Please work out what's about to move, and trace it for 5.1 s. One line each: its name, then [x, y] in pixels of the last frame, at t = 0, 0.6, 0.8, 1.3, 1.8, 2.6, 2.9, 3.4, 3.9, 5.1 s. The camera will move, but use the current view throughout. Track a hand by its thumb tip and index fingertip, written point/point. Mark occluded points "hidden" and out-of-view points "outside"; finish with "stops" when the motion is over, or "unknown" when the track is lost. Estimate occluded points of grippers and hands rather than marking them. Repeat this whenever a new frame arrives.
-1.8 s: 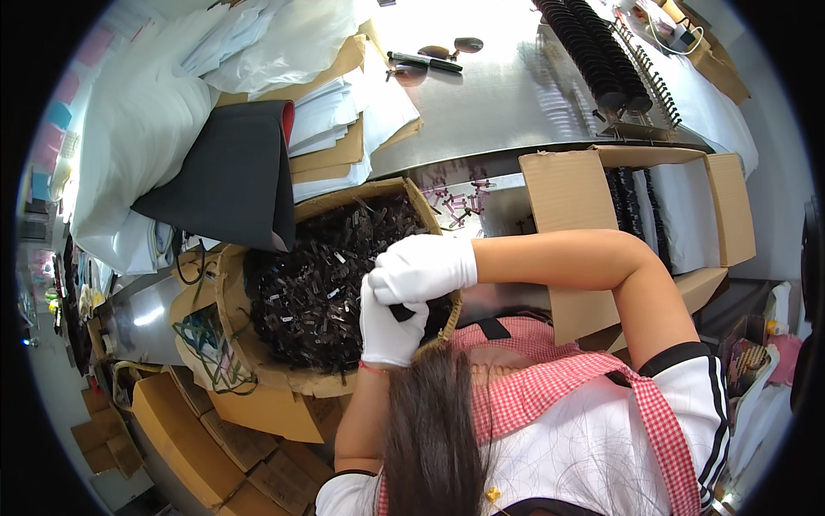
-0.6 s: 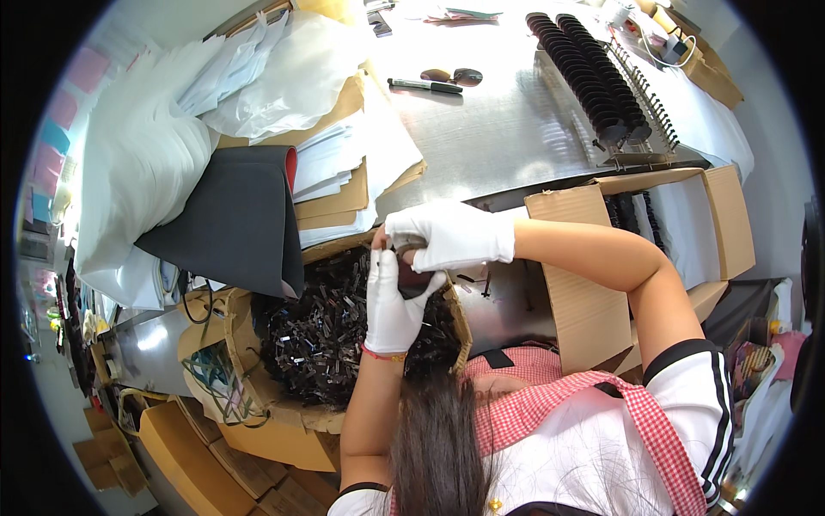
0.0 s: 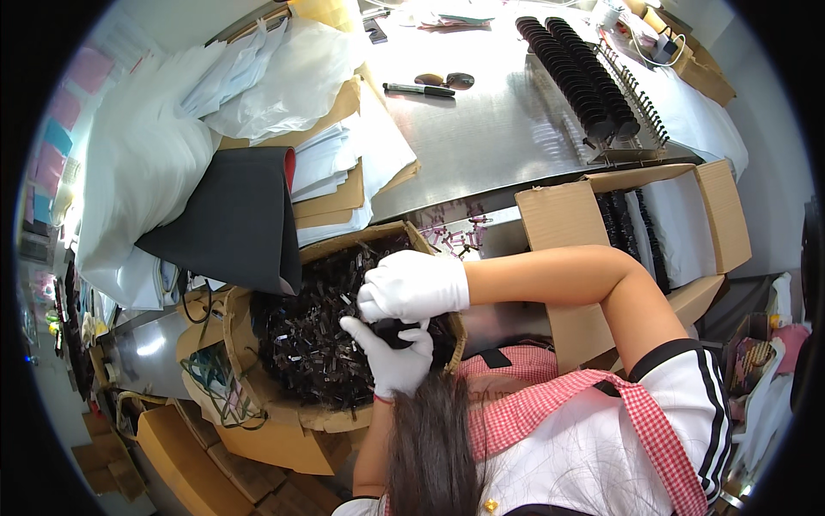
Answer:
black marker pen: [419, 89] [411, 84] [401, 68] [402, 55] stops
small stack of dark lenses: [393, 334] [355, 352] [345, 354] [379, 332] [403, 300] [422, 324] [407, 339] [409, 313] [471, 320] [658, 276]
dark sunglass lens: [429, 80] [429, 80] [429, 80] [419, 165] [428, 189] hidden hidden hidden hidden hidden
dark sunglass lens: [460, 80] [460, 80] [460, 80] [460, 80] [460, 80] [460, 80] [460, 80] [426, 196] hidden hidden
left hand: [344, 317]/[388, 302] [303, 340]/[333, 351] [295, 343]/[322, 346] [348, 322]/[374, 308] [400, 280]/[402, 267] [391, 288]/[418, 279] [374, 322]/[387, 312] [363, 299]/[398, 275] [459, 322]/[469, 275] [625, 299]/[636, 259]
right hand: [381, 314]/[363, 316] [433, 95]/[429, 81] [427, 71]/[426, 65] [448, 205]/[430, 164] [446, 194]/[432, 171] [421, 298]/[418, 286] [397, 277]/[374, 255] [445, 214]/[440, 200] [478, 304]/[481, 279] [665, 282]/[656, 268]

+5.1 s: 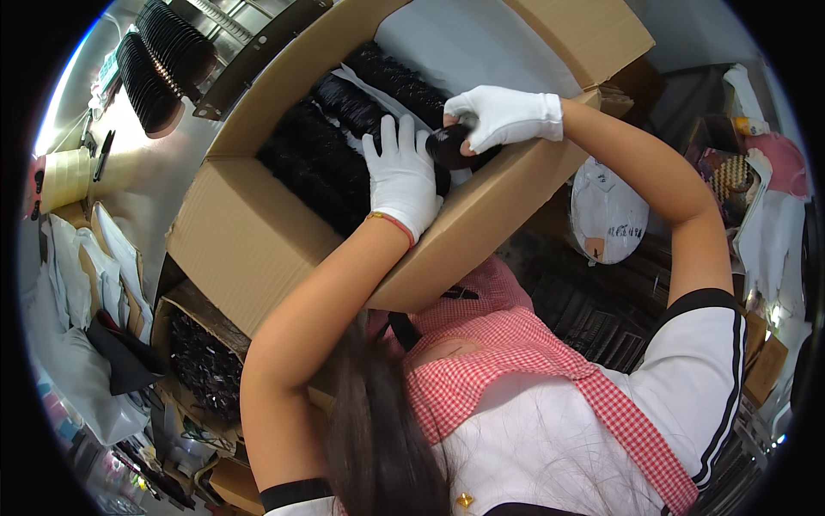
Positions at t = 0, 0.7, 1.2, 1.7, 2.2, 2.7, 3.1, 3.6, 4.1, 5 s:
small stack of dark lenses: [455, 147] [458, 165] [447, 175] [432, 182] hidden hidden hidden hidden hidden hidden
white paper sheet: hidden hidden hidden hidden hidden hidden outside outside outside [408, 69]
left hand: [433, 193]/[420, 135] [438, 177]/[439, 140] [429, 188]/[424, 136] [400, 200]/[402, 154] [416, 215]/[429, 187] [453, 197]/[461, 181] [437, 216]/[457, 194] [442, 219]/[437, 219] [431, 216]/[431, 214] [367, 180]/[308, 159]
right hand: [469, 152]/[452, 134] [474, 167]/[456, 151] [468, 176]/[445, 164] [457, 186]/[434, 169] [460, 187]/[442, 166] [412, 22]/[396, 4] outside outside outside [456, 194]/[409, 171]

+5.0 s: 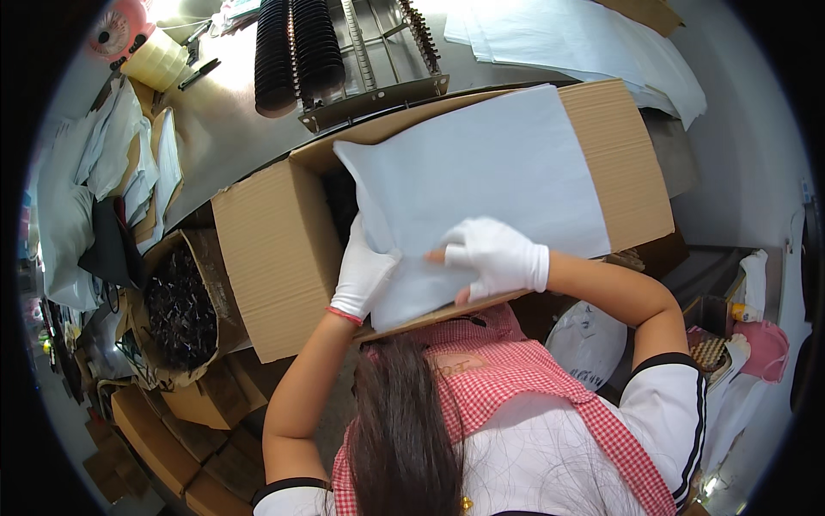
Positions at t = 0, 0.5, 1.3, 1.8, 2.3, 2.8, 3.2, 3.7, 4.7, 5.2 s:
white paper sheet: [470, 193] [430, 215] stops
row of dark lenses: [318, 45] [318, 45] [318, 45] [309, 36] [294, 24] [315, 21] [305, 25] [297, 14] [301, 10] [283, 12]
left hand: [398, 247]/[361, 203] [418, 244]/[396, 189] [304, 121]/[301, 116] [316, 121]/[315, 113] [306, 127]/[300, 123] [367, 98]/[358, 88] [381, 107]/[378, 100] [381, 105]/[369, 95] [378, 99]/[374, 96] [379, 100]/[376, 99]
right hand: [458, 293]/[432, 259] [453, 213]/[446, 162] [357, 89]/[365, 47] [327, 95]/[313, 59] [351, 71]/[325, 48] [324, 56]/[338, 18] [314, 71]/[303, 38] [317, 72]/[296, 46] [301, 34]/[309, 7] [301, 45]/[272, 34]

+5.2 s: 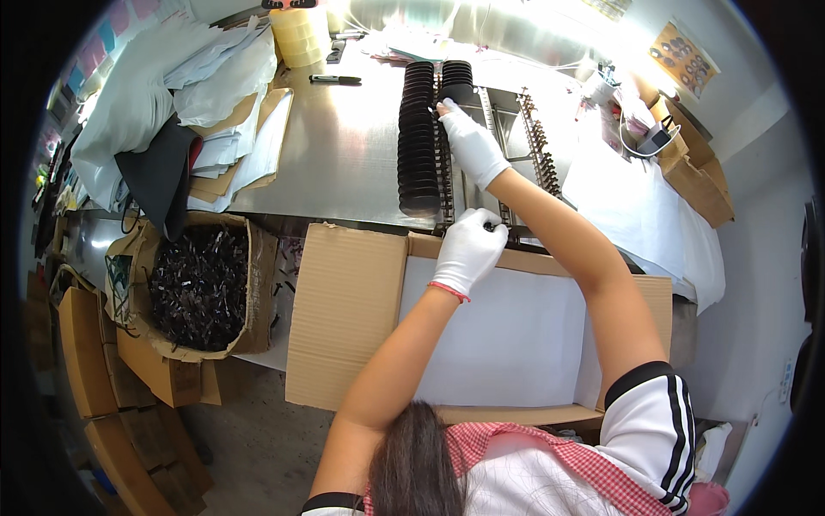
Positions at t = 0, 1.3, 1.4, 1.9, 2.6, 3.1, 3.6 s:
row of dark lenses: [455, 88] [443, 79] [442, 79] [440, 82] [445, 78] [439, 85] [477, 57]
left hand: [500, 227]/[495, 223] [493, 236]/[496, 229] [493, 236]/[495, 229] [497, 233]/[499, 224] [501, 237]/[504, 227] [506, 236]/[505, 224] [514, 229]/[512, 215]
right hand: [451, 129]/[437, 103] [437, 98]/[436, 74] [435, 95]/[436, 68] [435, 95]/[444, 76] [444, 97]/[433, 71] [441, 95]/[441, 71] [476, 64]/[473, 46]

